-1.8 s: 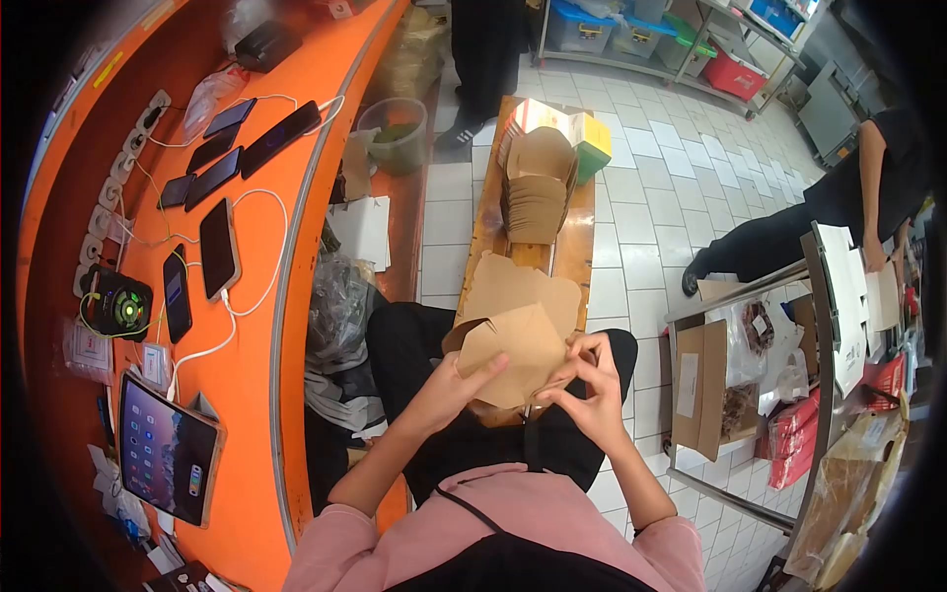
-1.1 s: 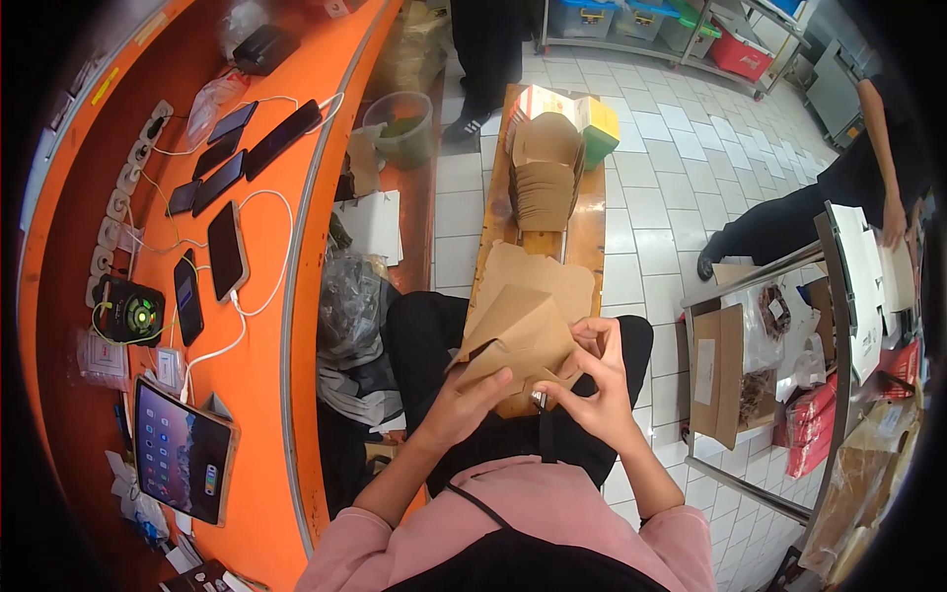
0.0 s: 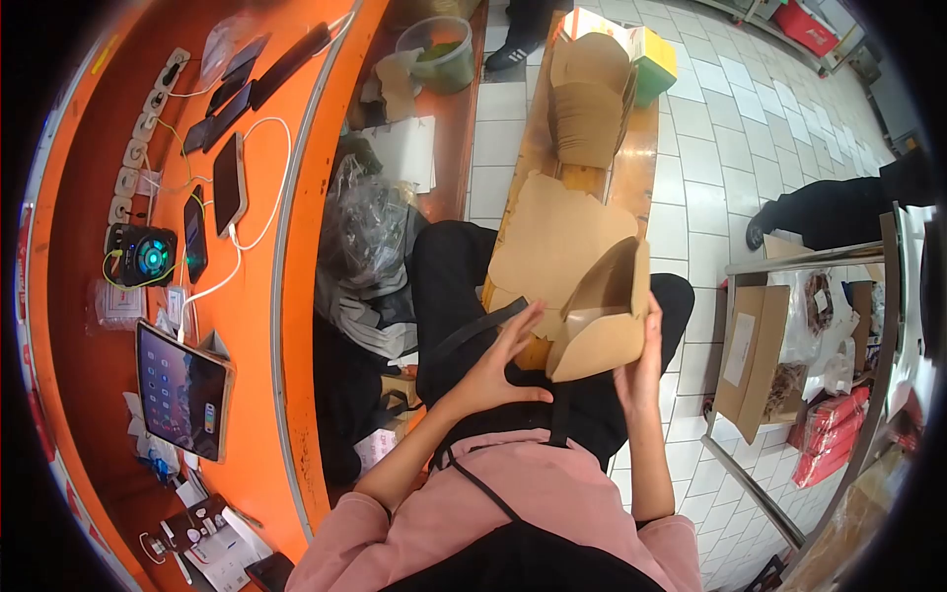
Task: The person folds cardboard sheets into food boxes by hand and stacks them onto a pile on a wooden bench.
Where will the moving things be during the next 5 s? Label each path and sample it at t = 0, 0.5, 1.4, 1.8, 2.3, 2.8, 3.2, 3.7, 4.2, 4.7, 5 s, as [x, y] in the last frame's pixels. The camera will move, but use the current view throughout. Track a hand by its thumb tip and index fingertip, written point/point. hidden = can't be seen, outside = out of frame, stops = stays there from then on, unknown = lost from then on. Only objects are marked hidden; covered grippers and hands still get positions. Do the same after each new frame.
brown cardboard food box: [604, 314] [544, 328] [587, 325] [682, 286] [602, 15] [595, 65] [579, 61] [587, 63] [592, 71] [592, 72] [585, 76]
left hand: [551, 400]/[539, 305] [472, 333]/[513, 302] [565, 369]/[552, 295] [551, 110]/[531, 94] [561, 54]/[548, 30] [551, 62]/[551, 41] [546, 63]/[543, 45] [543, 61]/[544, 46] [559, 66]/[552, 52] [584, 127]/[556, 49] [581, 134]/[557, 64]
right hand: [653, 312]/[640, 287] [537, 403]/[571, 328] [574, 373]/[611, 312] [660, 322]/[697, 288] [588, 26]/[633, 1] [580, 74]/[614, 48] [558, 81]/[591, 55] [577, 77]/[577, 56] [582, 104]/[588, 99] [591, 101]/[580, 96] [554, 101]/[557, 107]

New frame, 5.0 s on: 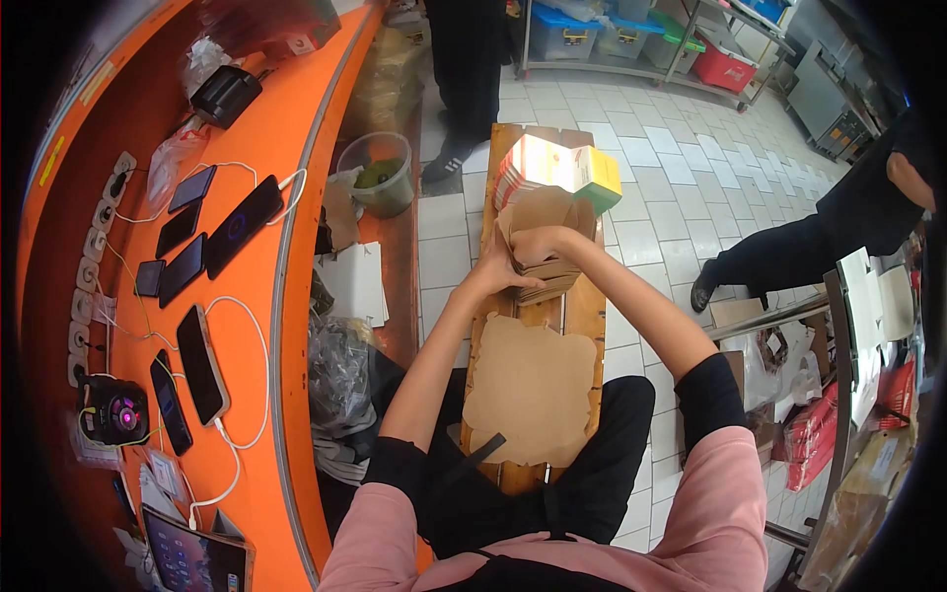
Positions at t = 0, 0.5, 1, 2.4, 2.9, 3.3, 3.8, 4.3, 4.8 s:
brown cardboard sheet / food box: [530, 389] [530, 389] [533, 394] [574, 455] [547, 528] [534, 500] [516, 526] [492, 530] [429, 527]
left hand: [542, 290]/[512, 212] [542, 283]/[514, 200] [494, 419]/[472, 391] [525, 468]/[522, 448] [552, 506]/[548, 489] [529, 491]/[535, 466] [509, 501]/[522, 475] [479, 508]/[490, 479] [425, 517]/[441, 483]
right hand: [514, 260]/[516, 261] [551, 270]/[531, 252] [580, 409]/[595, 396] [578, 527]/[583, 534] [571, 500]/[569, 487] [594, 472]/[598, 460] [576, 502]/[547, 500] [541, 481]/[523, 491] [464, 499]/[445, 464]

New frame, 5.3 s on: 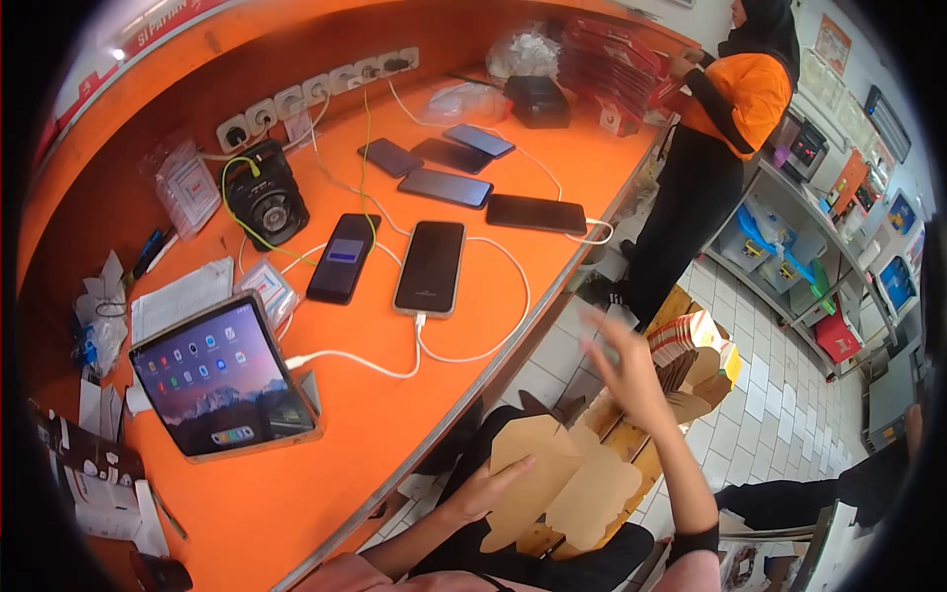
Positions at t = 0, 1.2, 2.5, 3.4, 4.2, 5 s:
brown cardboard sheet / food box: [530, 471] [507, 454] [641, 545] [653, 533] [647, 534] [650, 510]
left hand: [531, 464]/[541, 450] [506, 450]/[516, 442] [632, 543]/[635, 530] [652, 530]/[645, 525] [636, 530]/[641, 519] [616, 563]/[626, 535]
right hand: [586, 347]/[587, 313] [530, 243]/[538, 195] [656, 542]/[667, 528] [649, 568]/[664, 559] [664, 563]/[687, 546] [687, 515]/[670, 500]

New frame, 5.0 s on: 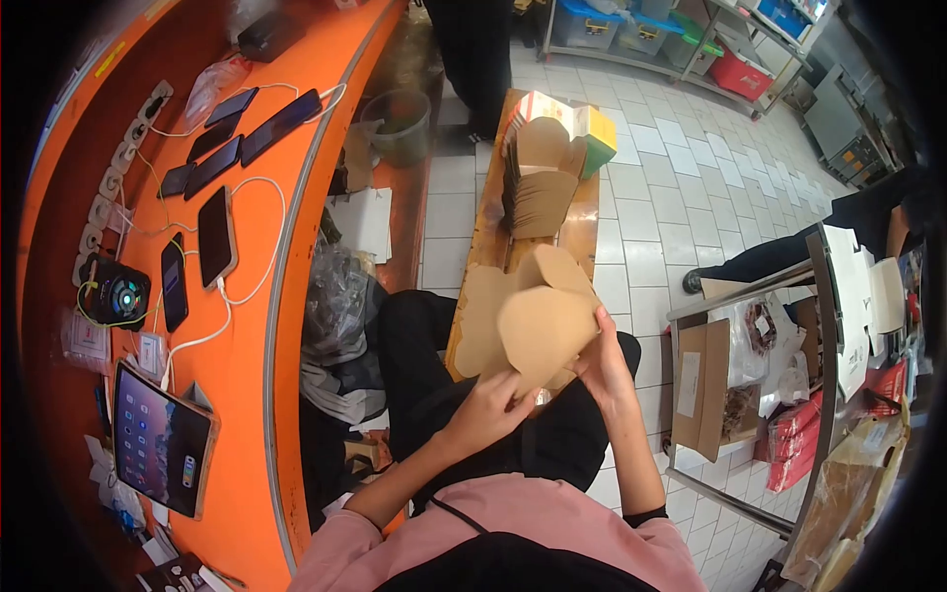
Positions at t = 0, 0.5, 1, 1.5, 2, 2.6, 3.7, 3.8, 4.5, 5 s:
brown cardboard sheet / food box: [547, 323] [530, 341] [522, 412] [506, 364] [513, 385] [499, 381] [526, 356] [523, 359] [511, 385] [518, 359]
left hand: [540, 404]/[532, 366] [510, 368]/[513, 336] [515, 375]/[502, 369] [504, 367]/[507, 344] [507, 355]/[518, 349] [495, 365]/[500, 350] [508, 384]/[510, 343] [509, 385]/[511, 347] [478, 333]/[512, 349] [516, 366]/[517, 354]
right hand: [601, 309]/[579, 299] [528, 370]/[524, 332] [531, 382]/[533, 367] [561, 336]/[565, 329] [561, 361]/[546, 344] [553, 363]/[551, 343] [525, 396]/[525, 352] [524, 396]/[523, 355] [551, 403]/[542, 400] [537, 388]/[550, 385]

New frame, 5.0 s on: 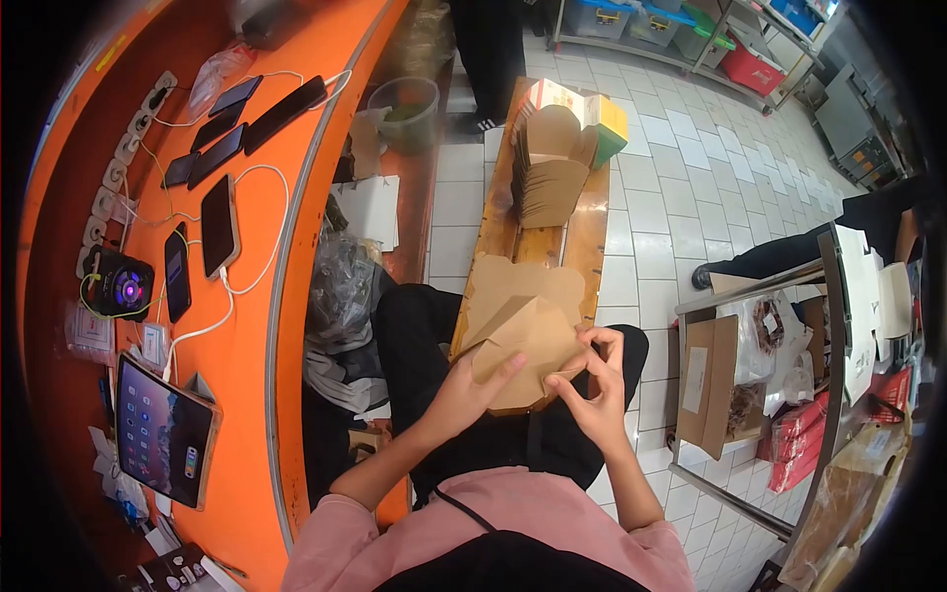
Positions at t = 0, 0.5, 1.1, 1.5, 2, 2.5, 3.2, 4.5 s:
brown cardboard sheet / food box: [525, 352] [519, 345] [521, 381] [526, 359] [525, 358] [530, 373] [529, 365] [540, 362]
left hand: [522, 360]/[524, 347] [495, 361]/[496, 344] [505, 368]/[518, 354] [512, 372]/[516, 352] [517, 374]/[522, 356] [511, 382]/[524, 364] [471, 355]/[523, 343] [466, 345]/[522, 337]
right hand: [544, 383]/[557, 380] [595, 384]/[592, 375] [559, 428]/[566, 413] [562, 387]/[581, 388] [553, 402]/[578, 387] [549, 406]/[562, 329] [551, 387]/[562, 330] [594, 335]/[583, 342]

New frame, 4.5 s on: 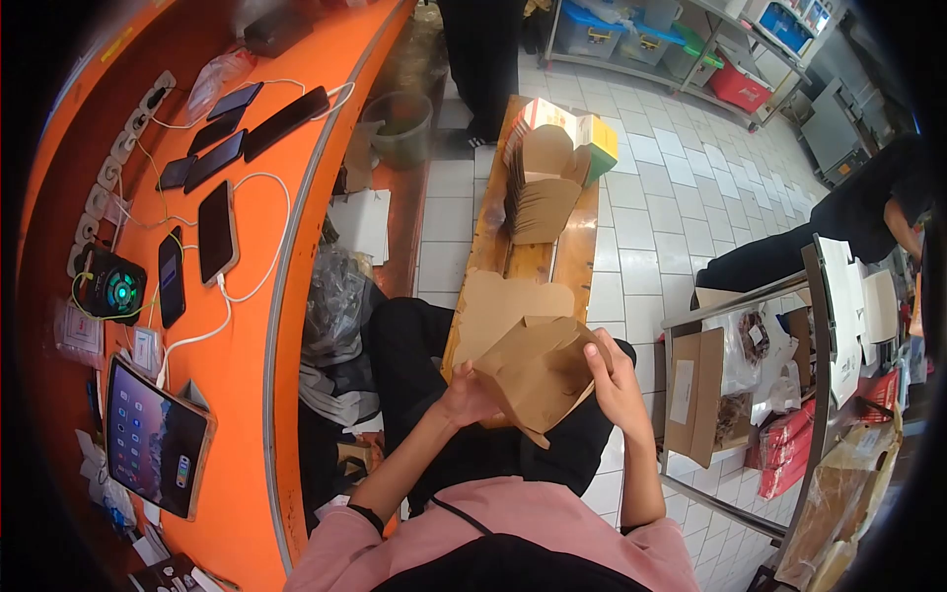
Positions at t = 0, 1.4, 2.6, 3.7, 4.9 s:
brown cardboard sheet / food box: [537, 373] [565, 324] [563, 137] [546, 157] [548, 155]
left hand: [464, 357]/[517, 350] [533, 359]/[519, 298] [526, 158]/[507, 132] [516, 161]/[513, 143] [547, 162]/[556, 150]
right hand: [589, 346]/[578, 353] [564, 356]/[599, 299] [552, 150]/[580, 102] [534, 178]/[536, 155] [568, 162]/[578, 151]

